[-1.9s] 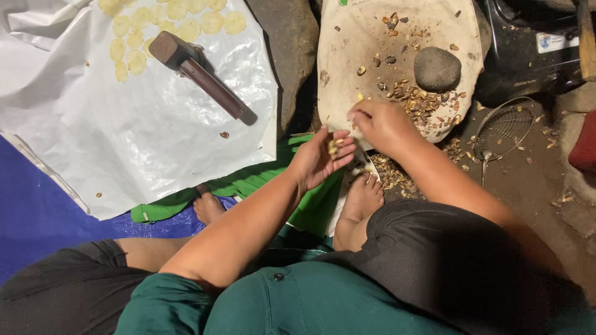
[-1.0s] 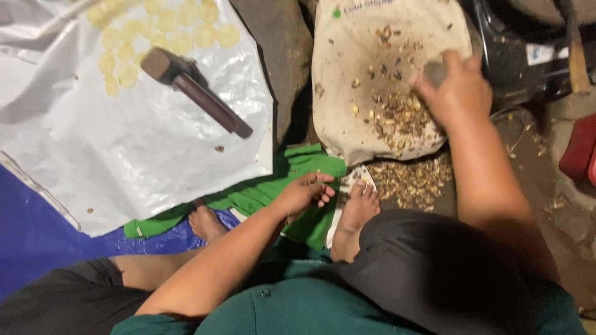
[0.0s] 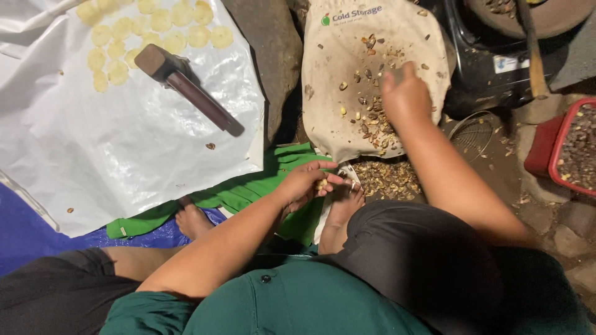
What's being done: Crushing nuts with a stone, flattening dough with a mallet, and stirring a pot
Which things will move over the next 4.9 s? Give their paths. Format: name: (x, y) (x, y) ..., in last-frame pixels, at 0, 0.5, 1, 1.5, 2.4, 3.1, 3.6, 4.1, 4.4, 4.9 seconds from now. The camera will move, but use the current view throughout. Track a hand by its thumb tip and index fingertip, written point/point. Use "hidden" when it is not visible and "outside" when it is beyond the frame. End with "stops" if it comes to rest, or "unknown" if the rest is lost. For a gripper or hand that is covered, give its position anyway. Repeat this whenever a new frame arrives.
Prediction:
round grey stone: (399, 82) (418, 70) (425, 68) stops
handful of peeled yellow nuts: (321, 185) (290, 185) (301, 186) (306, 171) hidden hidden (314, 165) (315, 183) (315, 169) (315, 144)
left hand: (324, 176)/(336, 166) (296, 180)/(309, 162) (302, 167)/(314, 172) (309, 158)/(314, 166) (339, 135)/(339, 134) (340, 138)/(342, 136) (328, 166)/(328, 171) (330, 168)/(330, 180) (324, 158)/(320, 171) (296, 117)/(325, 117)
right hand: (389, 76)/(408, 63) (393, 76)/(411, 66) (384, 69)/(378, 58) (376, 103)/(377, 98) (346, 126)/(345, 134) (347, 130)/(349, 137) (350, 86)/(353, 83) (386, 95)/(385, 88) (369, 112)/(372, 110) (367, 109)/(370, 108)

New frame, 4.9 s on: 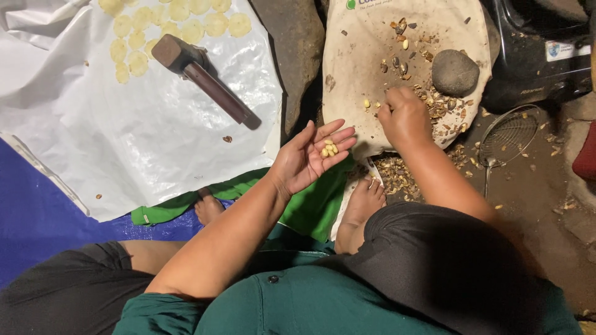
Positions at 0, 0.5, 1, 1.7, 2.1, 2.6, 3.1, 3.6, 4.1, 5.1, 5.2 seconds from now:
brown square-headed mallet: (197, 74) (197, 74) (197, 74) (197, 74) (199, 77) (174, 13) (217, 21) outside (221, 29) (190, 4) outside
handful of peeled yellow nuts: (329, 149) (322, 160) (333, 175) hidden hidden (217, 62) (204, 62) (227, 58) (224, 60) (218, 64) (219, 54)
left hand: (310, 120)/(341, 120) (328, 149)/(344, 121) (330, 116)/(377, 92) (225, 95)/(241, 87) (170, 90)/(173, 87) (219, 65)/(213, 63) (208, 62)/(201, 60) (228, 61)/(220, 60) (199, 63)/(198, 66) (217, 63)/(213, 56) (220, 55)/(215, 55)
right hand: (386, 108)/(390, 108) (384, 100)/(383, 100) (391, 98)/(385, 101) (274, 116)/(268, 109) (190, 91)/(218, 67) (175, 26)/(190, 15) (207, 39)/(240, 12) (163, 17)/(161, 13) (217, 51)/(239, 34) (191, 26)/(205, 12) outside

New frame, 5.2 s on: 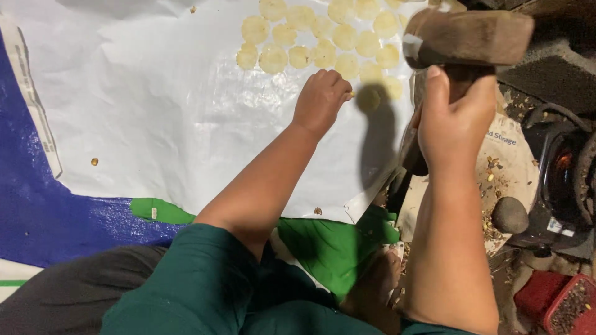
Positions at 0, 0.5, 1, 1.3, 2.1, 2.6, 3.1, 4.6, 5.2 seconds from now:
brown square-headed mallet: (458, 58) (393, 66) (455, 65) (371, 90) (368, 98) (358, 96) (346, 81) (341, 87) (343, 72)
left hand: (347, 94)/(347, 93) (323, 95)/(320, 91) (355, 93)/(350, 86) (326, 94)/(329, 92) (333, 108)/(319, 88) (302, 96)/(312, 88) (297, 91)/(295, 75) (304, 109)/(299, 110) (292, 111)/(290, 115)
right hand: (437, 72)/(448, 65) (378, 82)/(404, 78) (422, 77)/(437, 73) (359, 106)/(383, 102) (355, 115)/(383, 109) (348, 114)/(371, 106) (335, 98)/(366, 88) (332, 109)/(361, 96) (338, 93)/(367, 80)

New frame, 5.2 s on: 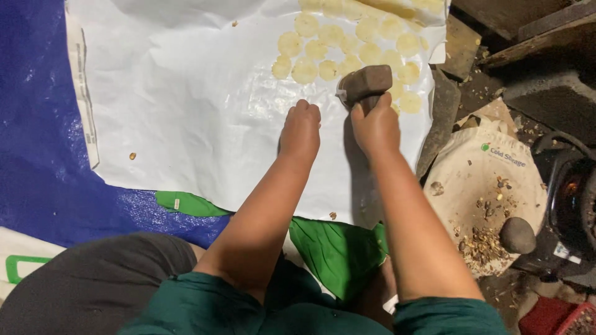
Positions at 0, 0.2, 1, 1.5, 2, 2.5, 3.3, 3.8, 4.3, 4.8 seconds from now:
brown square-headed mallet: (365, 91) (381, 69) (369, 99) (368, 92) (370, 111) (380, 172) (413, 169) stops
white plastic sheet: (251, 100) (251, 100) (251, 100) (251, 100) (251, 100) (260, 97) (354, 91) stops
left hand: (316, 121)/(315, 124) (315, 112)/(312, 115) (320, 95)/(321, 86) (319, 97)/(322, 93) (315, 110)/(320, 103) (350, 104)/(329, 68) (265, 155)/(304, 113) (268, 211)/(293, 171) (275, 215)/(293, 176) (277, 213)/(297, 176)
right hand: (359, 108)/(386, 99) (369, 89)/(394, 83) (359, 120)/(387, 110) (359, 110)/(383, 103) (358, 127)/(378, 123) (361, 181)/(384, 174) (568, 288)/(549, 293) (581, 312)/(595, 301) (578, 291)/(585, 291) (561, 285)/(561, 281)

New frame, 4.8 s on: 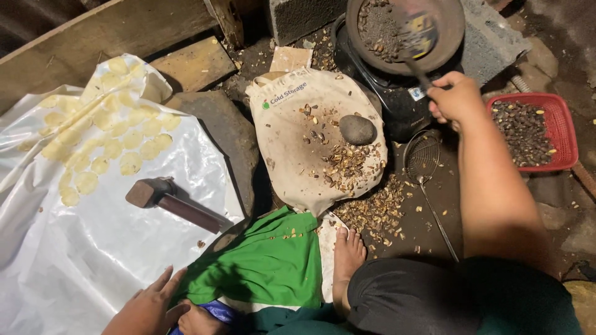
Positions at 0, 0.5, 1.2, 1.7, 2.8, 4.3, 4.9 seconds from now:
slotted spatula with wooden handle: (414, 63) (429, 37) (434, 43) (424, 51) (411, 59) (357, 103) (361, 69)
scoop of dark roasted nuts: hidden hidden hidden hidden (402, 35) (351, 89) hidden
left hand: (188, 307)/(181, 269) (187, 307)/(182, 269) (189, 309)/(185, 271) (188, 310)/(184, 272) (194, 315)/(190, 278) (322, 160)/(290, 131) (298, 166)/(296, 154)
right hand: (432, 92)/(432, 88) (440, 92)/(442, 77) (444, 94)/(446, 81) (432, 99)/(438, 91) (430, 104)/(431, 100) (422, 166)/(420, 149) (384, 117)/(381, 103)

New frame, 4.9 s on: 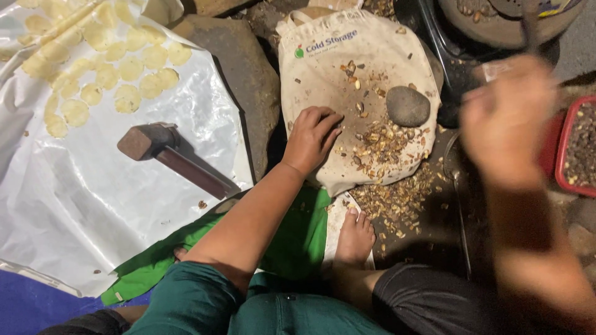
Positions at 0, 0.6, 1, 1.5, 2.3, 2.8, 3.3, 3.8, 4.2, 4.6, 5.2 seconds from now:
round grey stone: (408, 106) (400, 112) (376, 125) (359, 126) (361, 115) (351, 126) (358, 118) (359, 98) (361, 118) (353, 102) (360, 108)
slotted spatula with wooden handle: (529, 28) (488, 57) stops
left hand: (338, 131)/(339, 115) (331, 136)/(332, 116) (337, 128)/(338, 119) (340, 118)/(335, 114) (332, 125)/(332, 119) (332, 132)/(330, 119) (327, 127)/(326, 116) (325, 131)/(324, 122) (341, 115)/(335, 112) (323, 130)/(319, 111) (331, 126)/(316, 101)
right hand: (479, 96)/(486, 74) (387, 122)/(402, 101) (359, 128)/(374, 110) (351, 140)/(357, 114) (353, 124)/(361, 103) (347, 137)/(344, 109) (349, 131)/(361, 109) (353, 103)/(365, 81) (362, 128)/(363, 105) (346, 113)/(352, 85) (355, 116)/(363, 94)

